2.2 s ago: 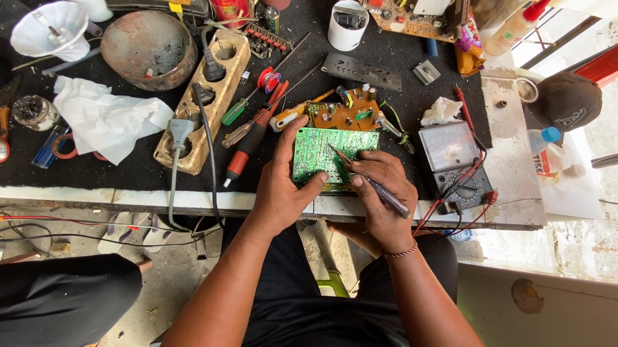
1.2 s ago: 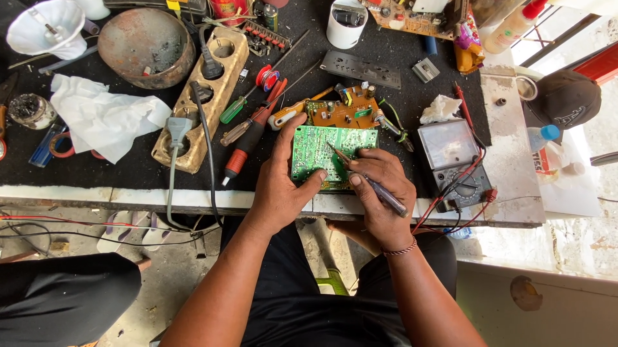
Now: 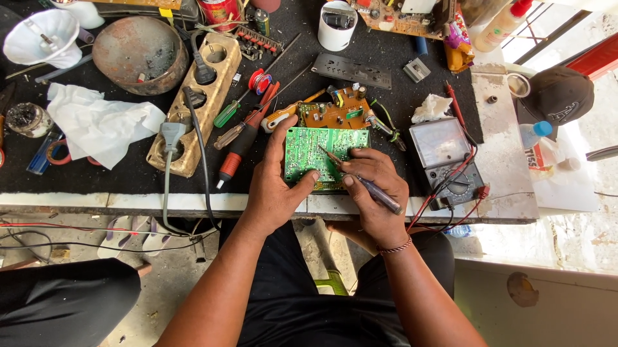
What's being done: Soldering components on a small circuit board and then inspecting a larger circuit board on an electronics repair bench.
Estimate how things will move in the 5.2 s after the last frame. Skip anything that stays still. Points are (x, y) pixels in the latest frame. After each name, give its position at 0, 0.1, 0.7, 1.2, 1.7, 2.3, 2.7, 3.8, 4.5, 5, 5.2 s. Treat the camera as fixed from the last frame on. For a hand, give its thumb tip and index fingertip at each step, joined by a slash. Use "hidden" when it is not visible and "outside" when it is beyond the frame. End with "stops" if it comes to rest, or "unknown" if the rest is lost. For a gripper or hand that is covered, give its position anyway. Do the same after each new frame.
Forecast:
small green circuit board: (326, 155) (326, 155) (326, 155) (326, 155) (325, 155) (324, 155) (325, 155) (326, 156) (311, 141) (345, 148) (341, 150)
purple-handled pointed tool: (361, 180) (362, 182) (362, 180) (362, 178) (363, 180) (361, 177) (362, 178) (374, 171) (384, 162) (395, 164) (398, 156)
left hand: (313, 171)/(290, 112) (313, 171)/(290, 112) (313, 171)/(290, 112) (313, 172)/(290, 113) (313, 172)/(290, 113) (315, 175)/(292, 117) (315, 175)/(292, 118) (309, 170)/(289, 117) (296, 158)/(270, 140) (319, 180)/(296, 176) (322, 176)/(312, 145)
right hand: (345, 176)/(343, 167) (344, 178)/(342, 170) (347, 176)/(345, 168) (347, 174)/(346, 165) (347, 175)/(345, 167) (343, 174)/(344, 163) (345, 172)/(345, 160) (363, 167)/(361, 153) (346, 169)/(375, 144) (361, 172)/(386, 149) (364, 169)/(382, 134)

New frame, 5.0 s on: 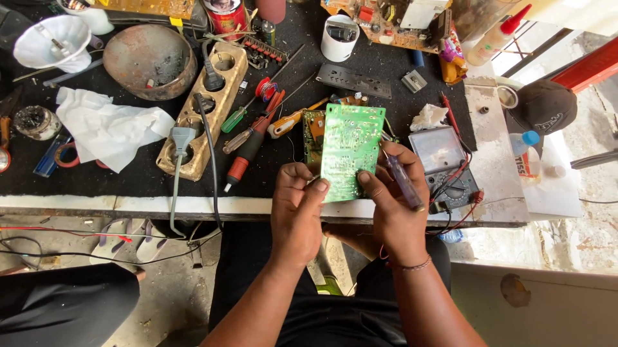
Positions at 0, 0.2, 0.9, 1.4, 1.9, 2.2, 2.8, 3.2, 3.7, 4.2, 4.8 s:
small green circuit board: (351, 152) (346, 155) (306, 139) (312, 142) (309, 139) stops
purple-handled pointed tool: (397, 169) (399, 161) (387, 188) (370, 198) (366, 198) (354, 196) (355, 191) (356, 190) (355, 189) (356, 197) (358, 188)
left hand: (326, 182)/(304, 179) (330, 178)/(319, 150) (304, 164)/(290, 139) (301, 164)/(288, 136) (295, 158)/(284, 140) stops
right hand: (365, 176)/(388, 154) (368, 172)/(385, 140) (370, 182)/(372, 162) (349, 194)/(356, 176) (348, 193)/(353, 179) (337, 192)/(341, 178) (339, 186)/(342, 174) (340, 184)/(342, 175) (342, 183)/(343, 174) (335, 187)/(336, 180) (345, 179)/(342, 169)

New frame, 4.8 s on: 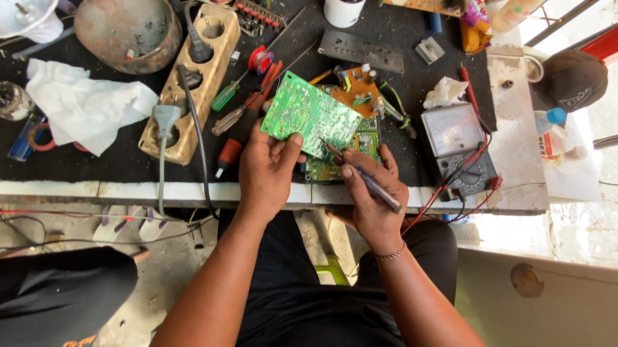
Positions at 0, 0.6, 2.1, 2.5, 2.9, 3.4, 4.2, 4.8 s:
purple-handled pointed tool: (363, 176) (358, 183) (362, 177) (359, 184) (353, 188) (367, 179) stops
right hand: (348, 166)/(346, 155) (339, 175)/(340, 165) (347, 168)/(347, 159) (341, 173)/(341, 166) (334, 180)/(334, 173) (355, 169)/(352, 159) stops

